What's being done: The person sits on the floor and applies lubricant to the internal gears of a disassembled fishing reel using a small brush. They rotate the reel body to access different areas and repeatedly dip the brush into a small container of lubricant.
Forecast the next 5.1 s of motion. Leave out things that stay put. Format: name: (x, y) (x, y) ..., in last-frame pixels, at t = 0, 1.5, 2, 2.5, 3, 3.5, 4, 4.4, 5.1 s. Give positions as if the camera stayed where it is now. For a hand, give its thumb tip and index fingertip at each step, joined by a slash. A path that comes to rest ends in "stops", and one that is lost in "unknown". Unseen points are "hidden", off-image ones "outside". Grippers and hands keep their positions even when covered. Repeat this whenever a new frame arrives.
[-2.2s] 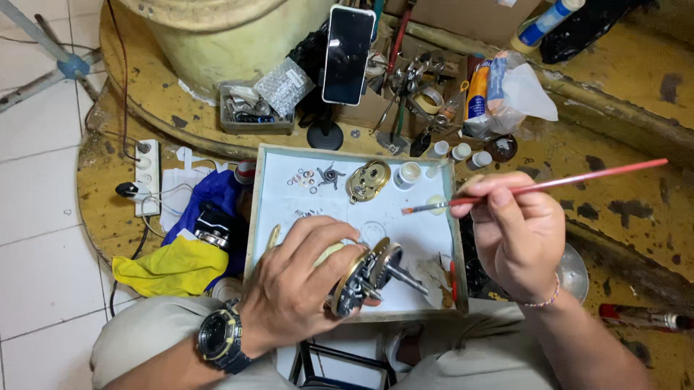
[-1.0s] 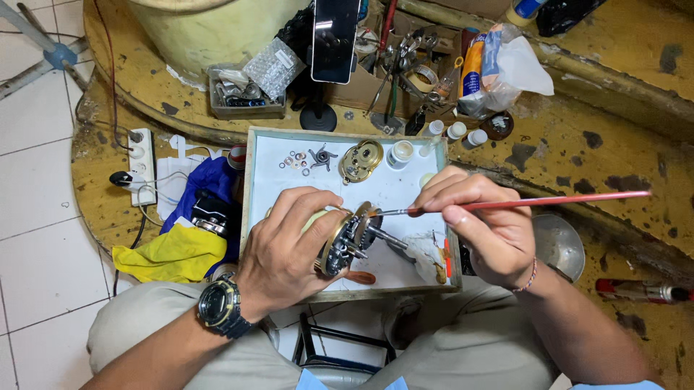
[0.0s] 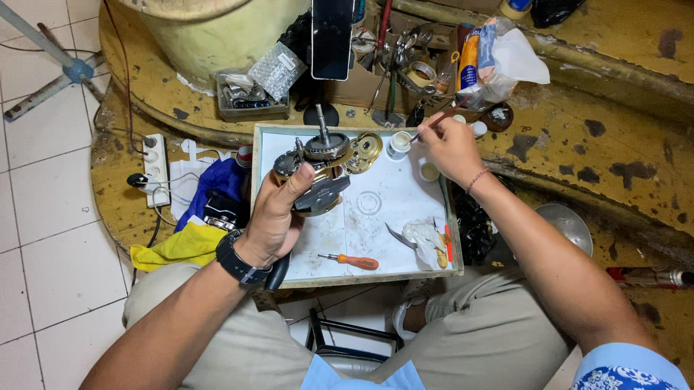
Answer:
gold and black fishing reel body: (311, 175) (338, 177) stops
small red-handled brush: (438, 119) (497, 195) (479, 213) (455, 229) (458, 225) (474, 197) (485, 195) (495, 181) (482, 189)
left hand: (315, 162)/(324, 151) (353, 186)/(350, 156) (341, 184)/(336, 156) (335, 180)/(341, 153) (337, 179)/(348, 150) (335, 178)/(351, 154) (336, 189)/(344, 155) (341, 205)/(334, 164) (342, 192)/(334, 156)
right hand: (421, 129)/(420, 132) (462, 177)/(454, 178) (445, 198)/(439, 192) (426, 216)/(420, 205) (424, 213)/(422, 203) (445, 189)/(440, 182) (456, 181)/(452, 180) (454, 163)/(448, 171) (457, 185)/(456, 180)

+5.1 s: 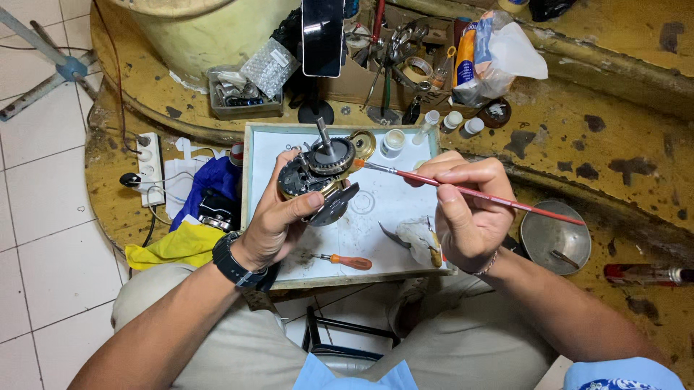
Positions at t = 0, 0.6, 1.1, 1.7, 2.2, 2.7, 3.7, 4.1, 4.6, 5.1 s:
gold and black fishing reel body: (319, 181) (323, 187) (324, 189) (326, 187) (309, 179) (304, 182) (326, 189) (331, 191) stops
small red-handled brush: (470, 192) (466, 181) (461, 180) (465, 192) (443, 112) (436, 108) (479, 152) (462, 144) (451, 139) (454, 141)
left hand: (326, 196)/(320, 158) (331, 182)/(328, 174) (308, 173)/(325, 184) (314, 175)/(334, 176) (325, 189)/(301, 159) (323, 200)/(298, 164) (348, 203)/(327, 179) (348, 209)/(345, 189) (349, 212)/(332, 186) (351, 213)/(335, 184)
right hand: (443, 188)/(443, 183) (444, 182)/(443, 176) (433, 180)/(434, 176) (428, 190)/(434, 185) (424, 119)/(423, 120) (414, 120)/(417, 126) (438, 160)/(429, 162) (423, 163)/(419, 165) (413, 155)/(408, 159) (414, 160)/(411, 163)

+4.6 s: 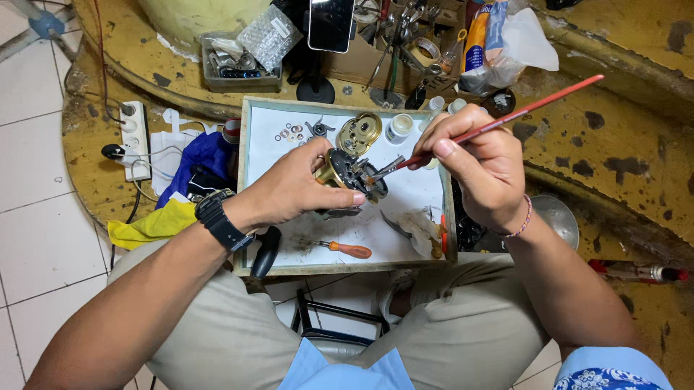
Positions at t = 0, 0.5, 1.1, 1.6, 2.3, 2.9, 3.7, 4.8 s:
gold and black fishing reel body: (345, 180) (346, 180) (331, 159) (325, 162) (334, 171) (335, 171) (323, 161) (329, 167)
small red-handled brush: (485, 129) (488, 131) (452, 96) (495, 72) (486, 129) (488, 128) (454, 101) (512, 115)
left hand: (361, 200)/(342, 170) (363, 201)/(346, 169) (345, 160)/(331, 165) (339, 165)/(323, 149) (350, 162)/(321, 163) (351, 163)/(325, 176) (326, 144)/(321, 158) (334, 146)/(301, 166)
right hand: (441, 144)/(434, 148) (442, 149)/(436, 152) (427, 104)/(427, 108) (477, 70)/(469, 81) (452, 139)/(443, 141) (448, 137)/(439, 141) (437, 106)/(433, 108) (488, 114)/(475, 123)

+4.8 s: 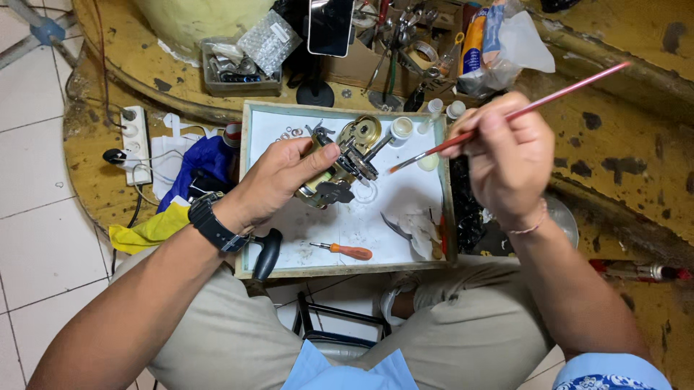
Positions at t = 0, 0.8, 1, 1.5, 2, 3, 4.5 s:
gold and black fishing reel body: (331, 170) (334, 174) (333, 173) (334, 173) (333, 170) (326, 167) (335, 185)
small red-handled brush: (509, 117) (482, 116) (496, 131) (497, 148) (521, 136) (447, 103) (484, 132)
left hand: (335, 149)/(303, 169) (343, 158)/(334, 167) (342, 155)/(324, 167) (341, 155)/(312, 165) (331, 140)/(299, 167) (326, 142)/(330, 155) (344, 162)/(312, 176)
right hand: (485, 116)/(473, 126) (442, 121)/(435, 136) (446, 135)/(447, 147) (440, 146)/(439, 157) (472, 131)/(467, 144) (422, 106)/(423, 110) (453, 137)/(442, 141)

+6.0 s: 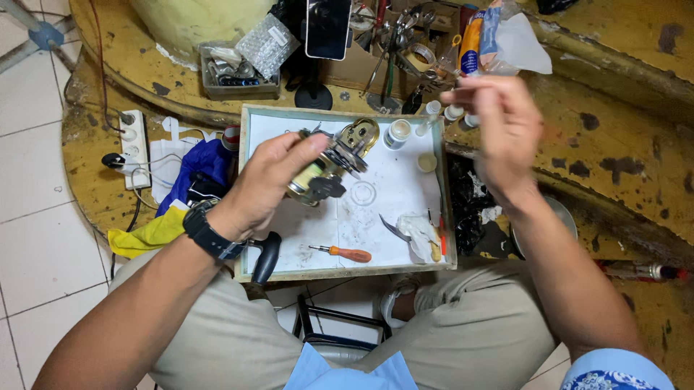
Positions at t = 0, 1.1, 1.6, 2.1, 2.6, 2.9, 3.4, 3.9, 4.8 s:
gold and black fishing reel body: (320, 170) (309, 167) (311, 169) (311, 168) (324, 172) (326, 179) (315, 171) (330, 183) (331, 189)
small red-handled brush: (458, 91) (417, 119) (414, 117) (418, 117) (445, 116) (430, 121) (481, 87) (504, 128) (496, 144)
left hand: (322, 141)/(318, 162) (308, 133)/(318, 147) (307, 135)/(317, 150) (304, 136)/(316, 151) (312, 153)/(317, 157) (324, 154)/(330, 162) (313, 142)/(328, 160) (328, 152)/(332, 166) (337, 179)/(317, 170)
right hand: (483, 90)/(464, 87) (391, 145)/(411, 124) (393, 142)/(408, 119) (390, 138)/(412, 117) (422, 115)/(418, 115) (409, 122)/(409, 120) (463, 83)/(456, 91) (487, 125)/(466, 135) (454, 156)/(442, 161)

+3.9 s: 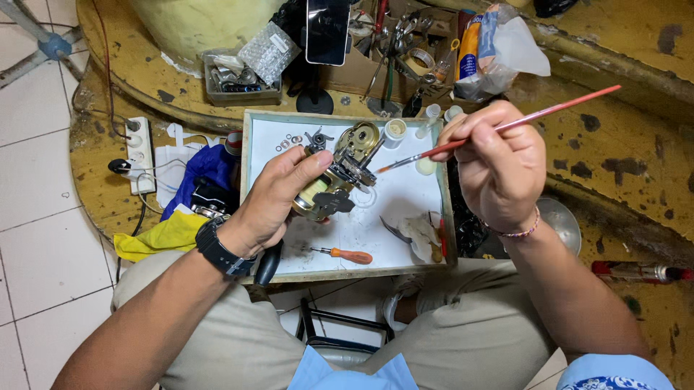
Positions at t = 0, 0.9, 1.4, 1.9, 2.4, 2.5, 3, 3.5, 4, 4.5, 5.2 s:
small red-handled brush: (499, 129) (490, 144) (477, 143) (488, 151) (483, 157) (477, 160) (487, 159) (458, 99) (446, 98) (484, 137) (469, 143)
left hand: (327, 154)/(331, 168) (337, 180)/(318, 172) (344, 186)/(322, 183) (341, 179)/(329, 180) (334, 175)/(316, 165) (333, 174)/(316, 166) (332, 172)/(320, 175) (327, 161)/(311, 161) (318, 160)/(306, 168) (351, 178)/(313, 186) (351, 181)/(330, 184)
right hand: (482, 126)/(462, 136) (450, 156)/(438, 162) (433, 156)/(423, 163) (436, 162)/(424, 167) (434, 163)/(424, 165) (426, 166)/(418, 167) (434, 166)/(424, 168) (431, 104)/(429, 106) (421, 103)/(422, 108) (451, 147)/(439, 152) (425, 155)/(416, 167)

